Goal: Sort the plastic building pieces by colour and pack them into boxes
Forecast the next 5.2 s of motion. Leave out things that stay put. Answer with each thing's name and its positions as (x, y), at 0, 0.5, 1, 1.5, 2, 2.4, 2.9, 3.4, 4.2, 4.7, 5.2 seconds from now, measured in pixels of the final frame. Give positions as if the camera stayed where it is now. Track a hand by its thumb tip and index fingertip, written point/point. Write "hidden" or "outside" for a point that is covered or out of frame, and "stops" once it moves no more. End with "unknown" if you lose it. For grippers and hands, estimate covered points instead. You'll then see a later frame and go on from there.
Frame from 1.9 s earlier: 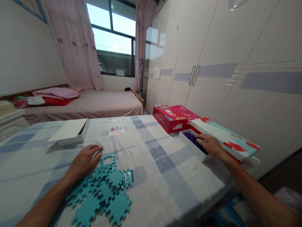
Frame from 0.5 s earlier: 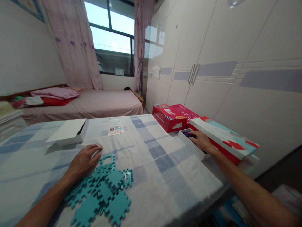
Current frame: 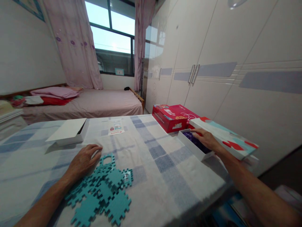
printed instruction card: (116, 127) (116, 127) (116, 127) (116, 127) (116, 127) (116, 127) (116, 124) (116, 124) (108, 123) (148, 126) (199, 130)
left hand: (101, 152)/(102, 149) (101, 152)/(104, 150) (98, 150)/(103, 148) (94, 148)/(100, 146) (98, 151)/(101, 150) stops
right hand: (194, 134)/(189, 132) (196, 136)/(192, 134) (151, 149)/(147, 145) (139, 155)/(135, 153) (134, 146)/(133, 139) (105, 130)/(120, 124) (111, 130)/(121, 123) (111, 131)/(122, 124) (111, 128)/(115, 125) unknown

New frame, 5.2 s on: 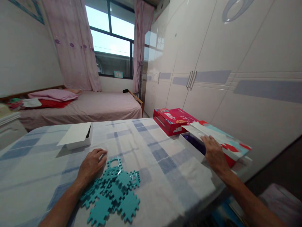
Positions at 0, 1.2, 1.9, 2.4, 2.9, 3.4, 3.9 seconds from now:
printed instruction card: (198, 134) (202, 147) (196, 144) stops
plain white card: (75, 133) (75, 133) (75, 133) (80, 128) (105, 122) (151, 141) (138, 124)
small white box: (79, 143) (79, 143) (79, 143) (84, 135) (109, 129) (150, 152) (148, 151)
left hand: (106, 156)/(107, 153) (106, 156)/(107, 153) (93, 142)/(94, 138) (91, 138)/(78, 133) (105, 135)/(100, 128) (151, 153)/(146, 148) (128, 136)/(127, 129)
right hand: (208, 148)/(201, 135) (200, 149)/(200, 143) (158, 148)/(156, 142) (159, 149)/(156, 144) (159, 150)/(155, 144) (159, 149)/(154, 142) (153, 159)/(149, 151)

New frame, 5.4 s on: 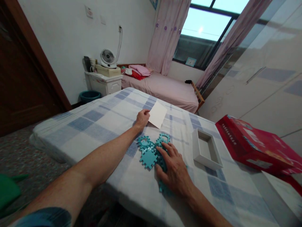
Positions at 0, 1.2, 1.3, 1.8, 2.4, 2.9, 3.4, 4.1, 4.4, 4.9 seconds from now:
large bunch of teal building pieces: (163, 166) (185, 156) (193, 148) (208, 147) (208, 147) (207, 148) (205, 147) (207, 149) (211, 153) (211, 153)
right hand: (159, 164)/(157, 147) (189, 143)/(185, 142) (199, 140)/(195, 137) (217, 136)/(215, 133) (205, 141)/(203, 139) (211, 141)/(207, 139) (204, 146)/(202, 144) (208, 142)/(204, 141) (213, 139)/(208, 139) (185, 172)/(181, 160)

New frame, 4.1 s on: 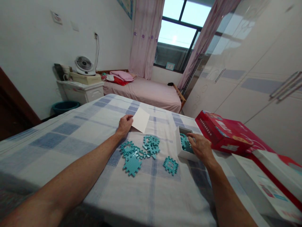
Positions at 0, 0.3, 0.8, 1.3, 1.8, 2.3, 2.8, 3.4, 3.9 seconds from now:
teal square frame piece: (170, 165) (170, 165) (170, 164) (188, 135) (186, 138) (186, 138) hidden hidden hidden
small bunch of teal building pieces: (151, 145) (151, 145) (151, 145) (151, 145) (151, 145) (150, 143) (184, 131) (185, 138) (185, 139)
right hand: (189, 137)/(185, 136) (191, 133)/(187, 135) (171, 170)/(166, 159) (186, 136)/(189, 132) (153, 146)/(153, 133) (148, 147)/(147, 139) (177, 130)/(179, 125) (183, 132)/(187, 126) (185, 138)/(184, 136)

